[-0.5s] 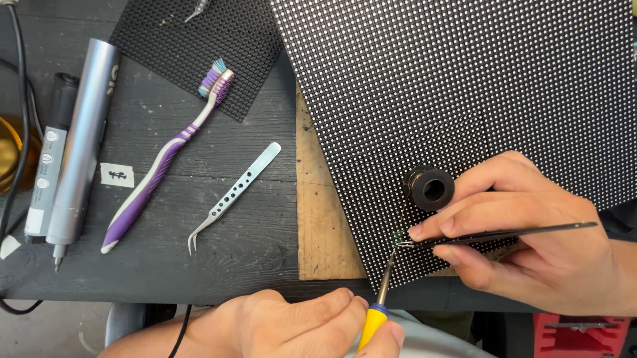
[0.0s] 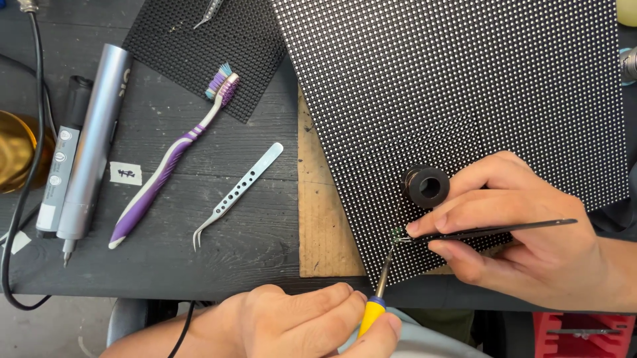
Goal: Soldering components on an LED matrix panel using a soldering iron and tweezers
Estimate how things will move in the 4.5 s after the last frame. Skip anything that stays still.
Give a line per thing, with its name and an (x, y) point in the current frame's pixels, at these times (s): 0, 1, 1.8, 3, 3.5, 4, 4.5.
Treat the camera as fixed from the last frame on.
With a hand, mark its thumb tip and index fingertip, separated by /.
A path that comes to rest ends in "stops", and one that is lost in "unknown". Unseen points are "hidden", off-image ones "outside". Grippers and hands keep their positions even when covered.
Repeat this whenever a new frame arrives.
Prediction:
black tweezers: (488, 231) (488, 231) (488, 232) (488, 231) (488, 231) (493, 227) (532, 206)
right hand: (434, 245)/(440, 222) (437, 246)/(441, 220) (436, 246)/(439, 222) (435, 236)/(441, 221) (435, 237)/(441, 222) (438, 247)/(444, 222) (500, 252)/(493, 219)

